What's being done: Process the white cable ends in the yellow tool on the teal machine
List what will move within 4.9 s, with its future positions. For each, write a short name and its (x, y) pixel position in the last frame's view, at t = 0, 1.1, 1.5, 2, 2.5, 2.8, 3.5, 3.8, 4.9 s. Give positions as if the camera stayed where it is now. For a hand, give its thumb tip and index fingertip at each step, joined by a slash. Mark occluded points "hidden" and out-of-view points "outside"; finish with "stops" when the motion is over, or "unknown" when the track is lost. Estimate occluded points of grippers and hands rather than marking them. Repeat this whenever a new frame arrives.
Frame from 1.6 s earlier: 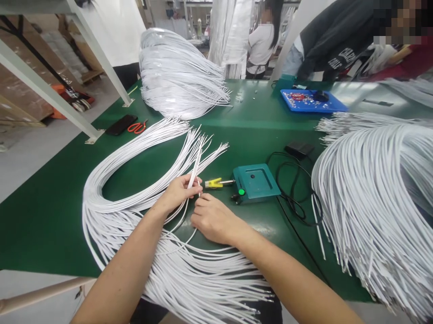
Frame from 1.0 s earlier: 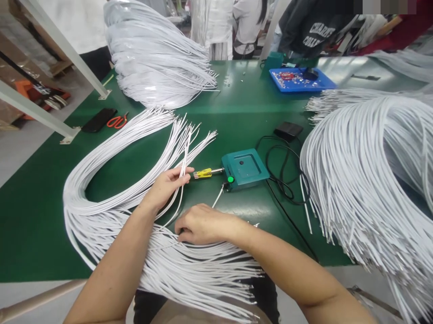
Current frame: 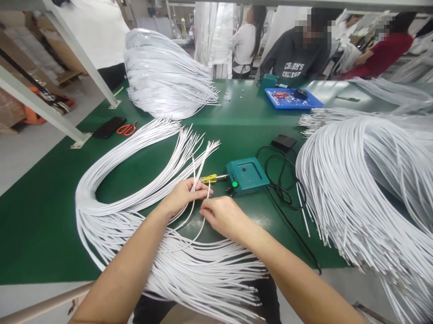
white cable: (202, 226) (197, 213) (199, 212) (199, 212) (199, 213) (197, 214) (198, 213) (198, 214) (196, 222)
left hand: (208, 193)/(198, 191) (201, 182)/(196, 175) (201, 182)/(202, 170) (201, 182)/(202, 172) (201, 183)/(201, 173) (201, 181)/(198, 173) (202, 182)/(199, 174) (203, 184)/(198, 176) (197, 180)/(197, 176)
right hand: (204, 209)/(205, 215) (204, 174)/(201, 177) (205, 175)/(202, 178) (201, 174)/(200, 178) (202, 179)/(201, 182) (209, 174)/(208, 175) (220, 176)/(216, 179) (220, 175)/(216, 179) (188, 218)/(192, 218)

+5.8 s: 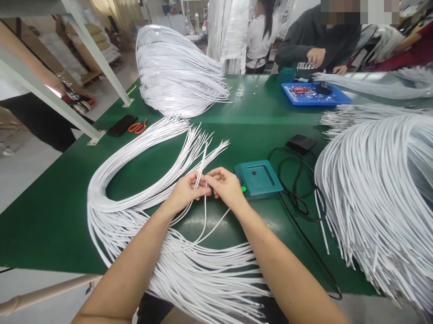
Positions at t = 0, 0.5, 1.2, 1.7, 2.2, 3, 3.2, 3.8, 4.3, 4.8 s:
white cable: (205, 222) (206, 223) (207, 222) (207, 224) (206, 225) (207, 224) (205, 223) (228, 247) (228, 247) hidden
white cable: (185, 212) (184, 213) (183, 214) (185, 211) (182, 216) (183, 216) (182, 212) (185, 211) (190, 212) (198, 224)
left hand: (211, 191)/(206, 182) (209, 186)/(201, 182) (210, 188)/(202, 182) (207, 185)/(207, 175) (209, 187)/(206, 179) (209, 190)/(207, 180) (205, 187)/(203, 174) (201, 178)/(204, 178) (203, 182)/(203, 183) (198, 175)/(191, 178)
right hand: (206, 176)/(208, 177) (208, 177)/(208, 181) (209, 173)/(209, 182) (208, 180)/(208, 185) (226, 181)/(223, 183) (234, 171)/(236, 158) (227, 172)/(228, 161) (196, 220)/(202, 226) (206, 179)/(206, 183) (195, 195)/(200, 199)

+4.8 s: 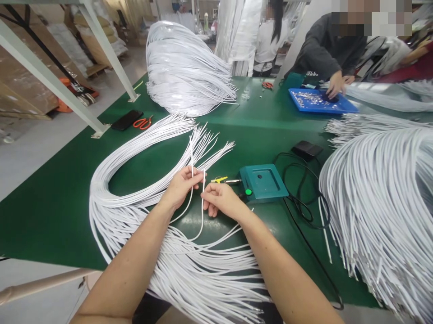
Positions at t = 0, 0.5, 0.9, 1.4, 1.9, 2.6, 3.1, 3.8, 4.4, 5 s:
white cable: (202, 225) (209, 225) (210, 225) (211, 226) (211, 225) (211, 226) (212, 225) (207, 233) (213, 198) (231, 234)
white cable: (186, 209) (190, 212) (188, 212) (187, 216) (187, 213) (188, 213) (188, 213) (187, 211) (191, 211) (208, 219)
left hand: (204, 175)/(196, 177) (214, 187)/(206, 183) (214, 185)/(204, 182) (215, 189)/(209, 186) (213, 185)/(213, 173) (213, 186)/(212, 177) (213, 189)/(212, 180) (207, 184)/(206, 175) (212, 188)/(209, 186) (215, 201)/(220, 187)
right hand: (200, 195)/(204, 199) (212, 179)/(214, 182) (214, 177)/(214, 181) (215, 174)/(218, 185) (215, 175)/(214, 180) (229, 183)/(226, 184) (229, 181)/(227, 184) (198, 211)/(199, 211) (193, 232)/(201, 229) (222, 174)/(222, 181)

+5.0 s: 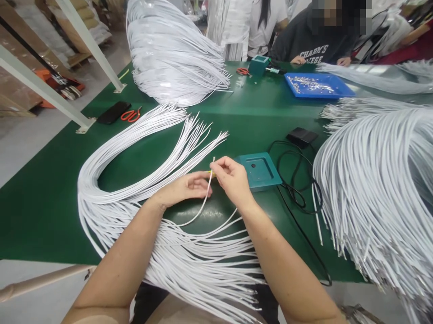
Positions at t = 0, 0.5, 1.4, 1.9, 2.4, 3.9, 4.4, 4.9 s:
white cable: (201, 210) (205, 213) (204, 212) (204, 214) (206, 214) (204, 213) (212, 218) (212, 218)
large bundle of white cables: (181, 257) (181, 257) (181, 257) (181, 257) (181, 257) (181, 257) (181, 257) (171, 268)
left hand: (207, 191)/(213, 178) (208, 178)/(207, 173) (206, 176)/(207, 179) (204, 175)/(207, 164) (204, 179)/(205, 169) (209, 191)/(205, 183) (196, 273)/(207, 231) (148, 280)/(171, 253)
right hand: (213, 164)/(215, 171) (203, 169)/(205, 172) (209, 164)/(206, 172) (209, 169)/(207, 174) (221, 171)/(219, 174) (284, 199)/(278, 198) (267, 205)/(263, 205) (268, 206)/(263, 204)

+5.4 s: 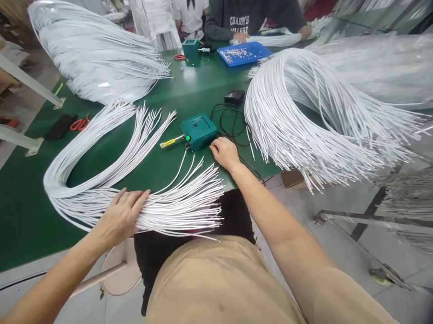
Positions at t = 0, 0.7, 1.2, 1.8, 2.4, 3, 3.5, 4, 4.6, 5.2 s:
teal machine: (198, 131) (198, 131) (198, 131) (198, 131) (198, 131) (198, 131) (197, 129) (192, 124) (191, 118) (191, 118)
large bundle of white cables: (154, 212) (146, 215) (152, 215) (154, 215) (158, 208) stops
small bunch of white cables: (125, 163) (125, 163) (130, 171) (141, 163) (137, 156) (130, 146) (157, 164) (163, 165) stops
left hand: (140, 218)/(151, 193) (132, 213)/(153, 203) (117, 178)/(117, 166) (136, 166)/(137, 161) unknown
right hand: (212, 146)/(212, 148) (139, 219)/(150, 194) (167, 219)/(165, 206) (169, 196)/(167, 191) (133, 171)/(140, 150) (78, 174)/(88, 173) (200, 145)/(180, 124) (190, 135)/(173, 120) (144, 127)/(150, 132) (153, 129)/(154, 134)

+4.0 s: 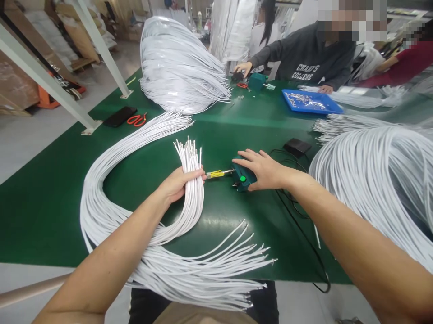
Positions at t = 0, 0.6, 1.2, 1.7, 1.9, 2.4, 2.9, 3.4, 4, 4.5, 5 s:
white cable: hidden (204, 212) (212, 227) (212, 227) (212, 224) (207, 224) (204, 227) (207, 223) (207, 223) (210, 224) (222, 226)
left hand: (203, 171)/(202, 168) (205, 170)/(204, 170) (213, 178)/(207, 173) (215, 182)/(210, 177) (212, 181)/(207, 175) (210, 179)/(206, 171) (206, 180)/(208, 168) (208, 179)/(206, 170) (211, 180)/(207, 171) (205, 176)/(201, 166) (207, 176)/(205, 170)
right hand: (246, 186)/(232, 160) (205, 165)/(206, 170) (213, 170)/(211, 174) (214, 166)/(212, 177) (214, 167)/(213, 176) (213, 171)/(213, 178) (211, 174)/(211, 176) (225, 172)/(220, 173) (227, 166)/(227, 157) (213, 180)/(210, 178) (202, 190)/(206, 193)

